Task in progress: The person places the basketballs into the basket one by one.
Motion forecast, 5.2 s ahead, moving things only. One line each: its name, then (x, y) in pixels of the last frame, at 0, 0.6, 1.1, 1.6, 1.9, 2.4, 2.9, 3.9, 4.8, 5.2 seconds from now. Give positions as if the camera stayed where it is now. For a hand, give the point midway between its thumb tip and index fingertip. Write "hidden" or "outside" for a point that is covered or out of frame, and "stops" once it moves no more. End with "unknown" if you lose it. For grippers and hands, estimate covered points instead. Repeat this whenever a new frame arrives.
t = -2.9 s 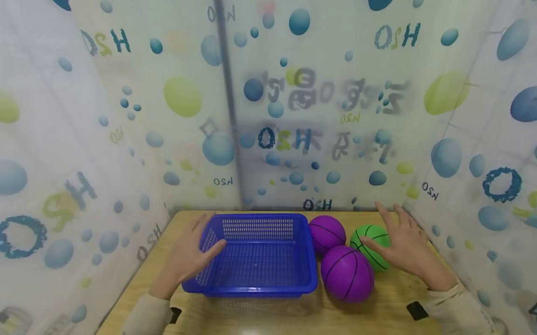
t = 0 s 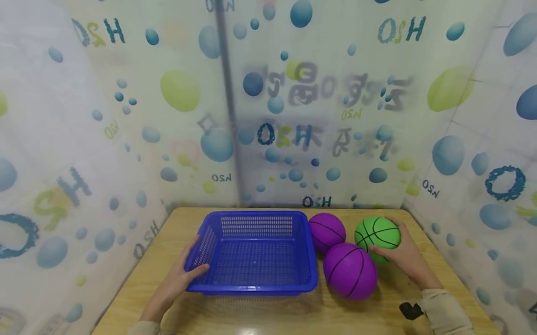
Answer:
green basketball: (378, 239) (369, 219) (344, 213) (326, 208) (318, 209) (311, 211) (300, 217) (279, 234) (274, 257) (277, 255)
right hand: (376, 231) (368, 211) (343, 204) (324, 201) (316, 202) (308, 205) (297, 211) (274, 228) (264, 256) (269, 248)

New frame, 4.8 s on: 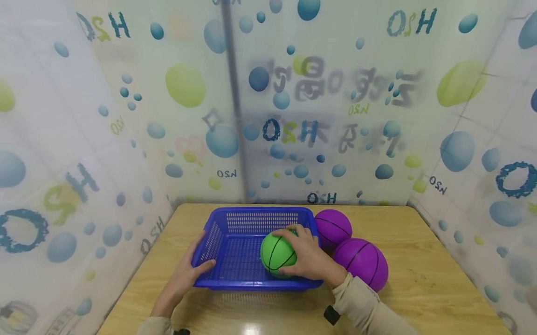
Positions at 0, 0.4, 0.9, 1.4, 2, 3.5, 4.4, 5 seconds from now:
purple basketball: (362, 264) (362, 264) (362, 264) (362, 264) (362, 264) (359, 270) (363, 261) (360, 229)
right hand: (271, 252) (276, 244) (309, 206) (358, 189) (369, 214) (356, 255) (363, 246) (358, 216)

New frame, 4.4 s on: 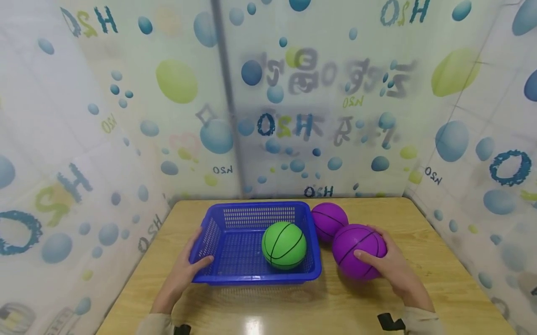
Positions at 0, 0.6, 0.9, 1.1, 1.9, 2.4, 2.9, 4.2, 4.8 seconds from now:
purple basketball: (359, 252) (355, 221) (341, 210) (325, 201) (276, 202) (243, 214) (237, 224) (232, 235) (232, 235)
right hand: (359, 238) (354, 208) (341, 197) (325, 190) (274, 190) (238, 203) (230, 214) (258, 176) (323, 128)

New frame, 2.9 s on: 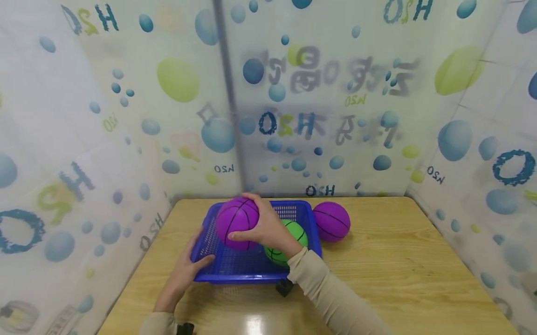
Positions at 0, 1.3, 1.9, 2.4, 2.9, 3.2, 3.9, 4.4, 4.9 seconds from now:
purple basketball: (239, 223) (234, 234) stops
purple basketball: (331, 221) (331, 221) (331, 221) (331, 221) (331, 221) (331, 221) (331, 221) (343, 242) (343, 241)
right hand: (232, 213) (260, 175) (326, 128) (338, 150) (340, 171) (339, 184) (330, 211) (325, 223) (327, 225)

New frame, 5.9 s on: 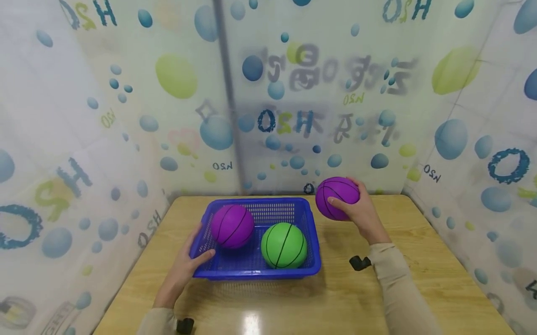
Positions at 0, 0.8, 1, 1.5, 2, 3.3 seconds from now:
purple basketball: (337, 198) (315, 187) (309, 187) (294, 187) (285, 188) (271, 203)
right hand: (336, 188) (312, 177) (306, 176) (290, 176) (281, 176) (276, 183)

